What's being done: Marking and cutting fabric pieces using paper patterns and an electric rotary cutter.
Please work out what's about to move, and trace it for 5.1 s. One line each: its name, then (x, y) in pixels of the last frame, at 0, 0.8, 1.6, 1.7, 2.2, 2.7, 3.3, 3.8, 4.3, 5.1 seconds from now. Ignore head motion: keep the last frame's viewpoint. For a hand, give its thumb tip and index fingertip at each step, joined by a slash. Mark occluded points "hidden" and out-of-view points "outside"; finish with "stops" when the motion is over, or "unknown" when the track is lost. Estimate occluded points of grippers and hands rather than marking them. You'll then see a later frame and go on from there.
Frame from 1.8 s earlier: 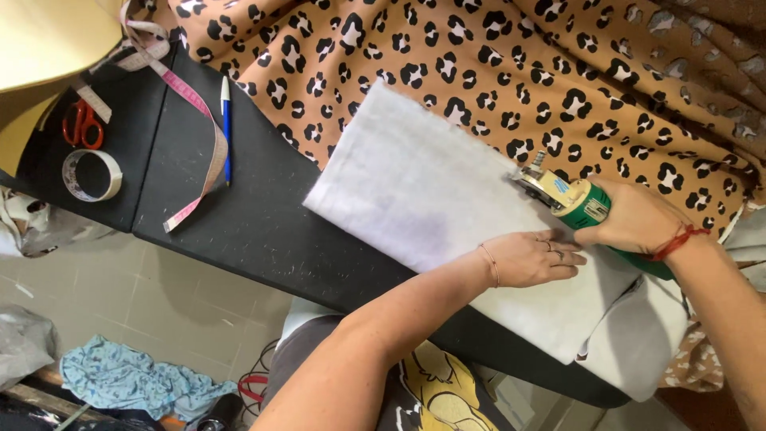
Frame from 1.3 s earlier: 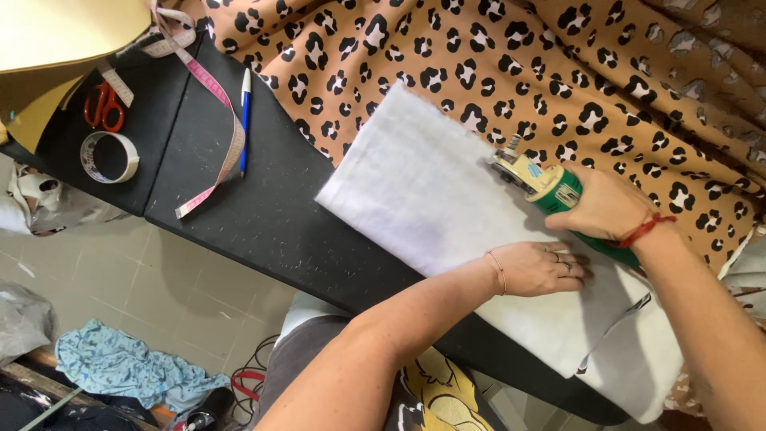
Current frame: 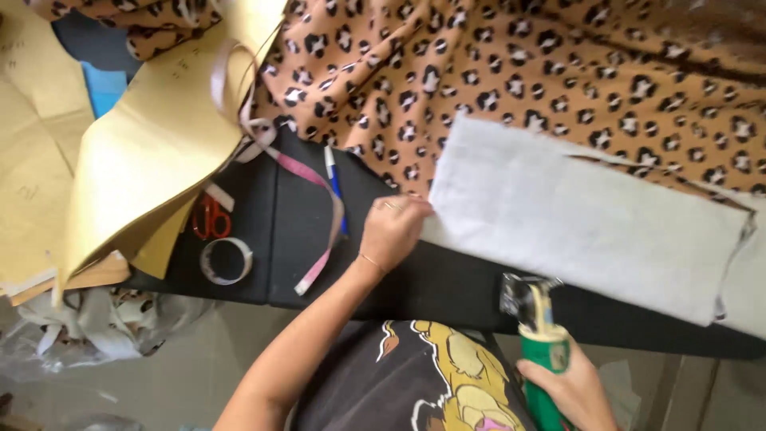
green electric rotary cutter: (545, 345) (446, 296) (450, 270) (436, 272) (428, 240) (452, 192) (592, 315) (697, 193) (677, 154) (644, 133)
long white fabric offcut strip: (527, 134) (489, 139) (494, 136) (490, 133) (485, 136) (459, 133) (466, 134) stops
left hand: (421, 211)/(431, 213) (408, 229)/(409, 236) (401, 215)/(402, 214) (397, 213)/(401, 206) (394, 212)/(401, 203) (389, 212)/(396, 202) (457, 221)/(455, 215) (567, 305)/(581, 291) (565, 305)/(576, 297) (554, 235)/(560, 191)
right hand: (525, 366)/(538, 347) (419, 293)/(447, 293) (411, 271)/(450, 264) (400, 270)/(435, 273) (408, 219)/(443, 241) (425, 172)/(464, 195) (567, 322)/(586, 303) (677, 226)/(686, 178) (676, 187)/(661, 149) (660, 162)/(629, 128)

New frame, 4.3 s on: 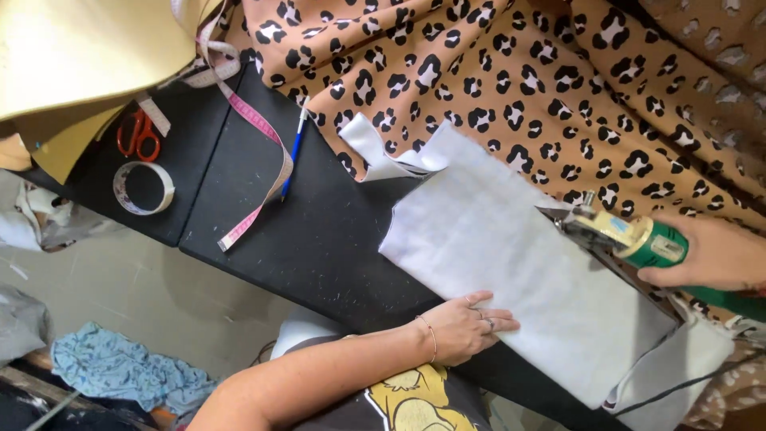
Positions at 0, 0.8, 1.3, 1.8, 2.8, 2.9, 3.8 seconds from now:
green electric rotary cutter: (652, 244) (631, 210) (635, 205) (623, 200) (610, 199) (607, 199) (566, 216)
left hand: (486, 349)/(500, 344) (503, 280)/(526, 239) (505, 279)/(525, 240) (507, 277)/(521, 246) (502, 269)/(521, 248) (498, 265)/(520, 252) (439, 213)/(452, 216)
right hand: (637, 276)/(640, 233) (633, 245)/(620, 200) (641, 238)/(617, 188) (633, 233)/(610, 185) (626, 226)/(594, 184) (621, 227)/(589, 186) (553, 246)/(547, 191)

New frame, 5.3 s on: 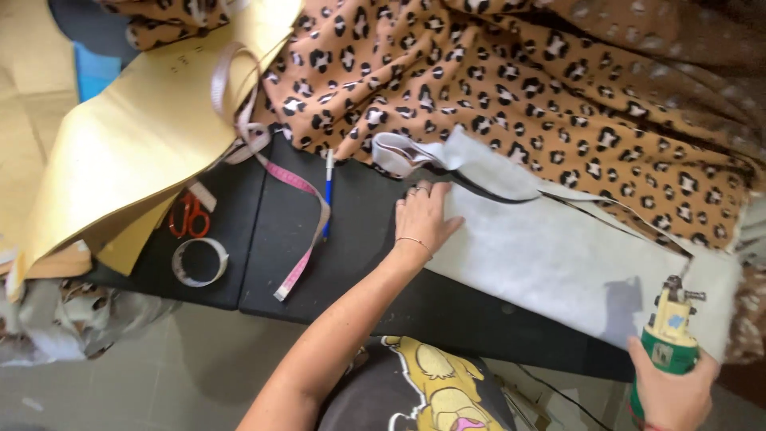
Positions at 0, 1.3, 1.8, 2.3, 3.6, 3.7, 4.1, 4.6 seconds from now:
green electric rotary cutter: (668, 353) (700, 324) (700, 324) (700, 324) (678, 324) (676, 315) (603, 375) (399, 387)
folded fabric piece, white side out: (551, 257) (516, 304) (662, 159) (518, 315) (503, 285) (497, 279) stops
left hand: (460, 218)/(444, 190) (402, 321)/(404, 311) (527, 8)/outside (389, 325)/(394, 315) (373, 244)/(367, 230) (370, 241)/(368, 228) (368, 264)/(380, 242) (338, 333)/(343, 320)
right hand: (635, 340)/(692, 355) (582, 317)/(602, 316) unknown

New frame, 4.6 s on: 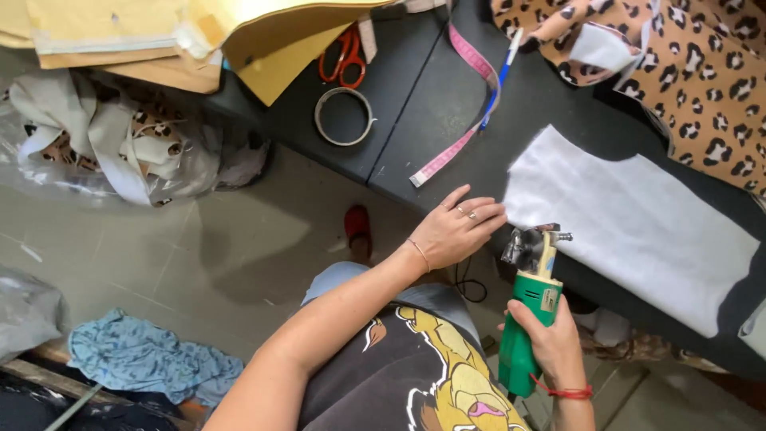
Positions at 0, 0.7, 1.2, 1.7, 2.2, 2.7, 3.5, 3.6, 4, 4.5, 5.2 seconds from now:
green electric rotary cutter: (534, 302) (534, 273) (553, 248) (558, 215) (576, 239) (705, 278) outside outside outside outside outside
folded fabric piece, white side out: (632, 233) (632, 233) (632, 233) (632, 233) (632, 233) (632, 233) (632, 233) (632, 233) (632, 233) (632, 233) (663, 282)
folded fabric piece, leopard side out: (712, 102) (712, 102) (712, 102) (712, 102) (712, 102) (712, 102) (712, 102) (712, 102) (714, 128) (636, 222) (648, 234)
small white fabric scrap: hidden hidden (505, 201) (505, 200) (263, 217) hidden hidden hidden hidden hidden hidden
left hand: (492, 230)/(505, 216) (485, 229)/(497, 217) (485, 226)/(496, 217) (482, 227)/(495, 217) (263, 229)/(263, 226) (153, 136)/(135, 128) (708, 33)/(678, 16) (706, 17)/outside outside/(752, 8) (574, 166)/(588, 172) (569, 174)/(554, 165)
right hand: (514, 300)/(527, 296) (514, 276)/(529, 273) (534, 259)/(546, 246) (545, 231)/(552, 203) (538, 275)/(547, 250) unknown

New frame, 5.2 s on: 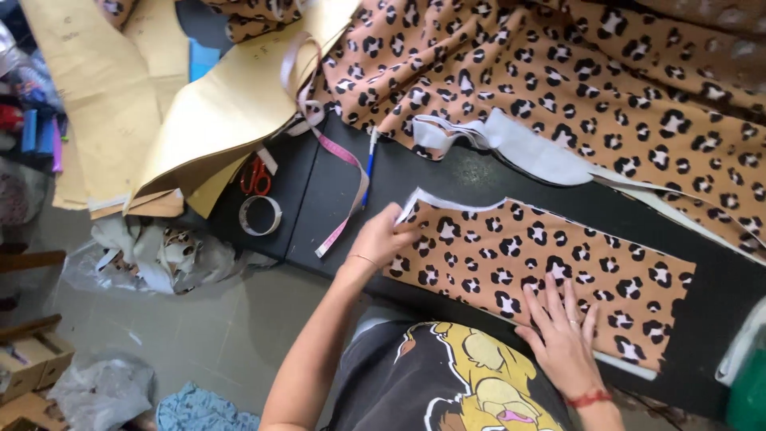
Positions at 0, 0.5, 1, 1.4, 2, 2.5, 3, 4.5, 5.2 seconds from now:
folded fabric piece, white side out: (527, 321) (579, 268) (558, 268) (542, 270) (542, 270) (542, 270) (542, 270) (542, 270) (505, 256)
folded fabric piece, leopard side out: (539, 273) (666, 321) (595, 232) (587, 234) (587, 234) (587, 234) (587, 234) (587, 234) (346, 129)
blue and white pen: (370, 165) (370, 165) (370, 165) (366, 150) (317, 223) (333, 228) (337, 224) (608, 298) hidden
roll of masking tape: (260, 215) (260, 215) (260, 215) (255, 214) (283, 260) (300, 268) (310, 266) (286, 187) (301, 183)
left hand: (416, 233)/(397, 229) (588, 311)/(596, 308) (458, 264)/(462, 258) (273, 229)/(262, 229) (257, 266)/(266, 273) (277, 276)/(279, 283) (283, 272)/(285, 280) (324, 202)/(315, 173) (486, 255)/(483, 238)
right hand: (519, 329)/(525, 286) (663, 312)/(628, 265) (604, 251)/(617, 240) (355, 162)/(379, 168) (274, 247)/(283, 234) (280, 232)/(288, 255) (280, 231)/(290, 257) (593, 288)/(604, 284) (612, 243)/(629, 244)

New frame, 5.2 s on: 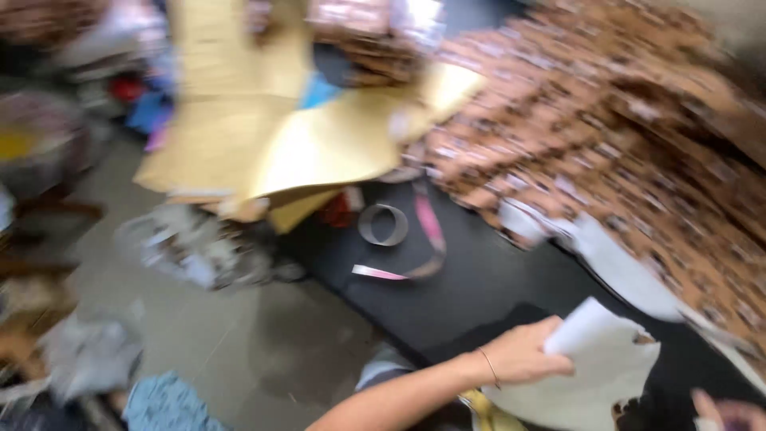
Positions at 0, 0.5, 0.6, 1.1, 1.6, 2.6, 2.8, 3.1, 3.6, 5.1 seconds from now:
green electric rotary cutter: hidden hidden hidden hidden hidden outside outside outside outside (533, 311)
folded fabric piece, white side out: (580, 371) (294, 149) (230, 95) (207, 102) (207, 102) hidden hidden hidden hidden hidden
folded fabric piece, leopard side out: (455, 202) (293, 69) (200, 25) (238, 89) (238, 89) hidden hidden hidden hidden hidden
blue and white pen: hidden hidden hidden (423, 256) (374, 218) stops
long white fabric offcut strip: (616, 266) (616, 266) (616, 266) (616, 266) (616, 266) (577, 263) (594, 270) (594, 272) (594, 271) (459, 329)
left hand: (573, 370)/(562, 346) (207, 152)/(219, 128) (132, 112)/(134, 100) (147, 123)/(130, 104) (371, 245)/(390, 239) outside/(765, 398) outside outside outside/(755, 400) (464, 326)/(460, 317)

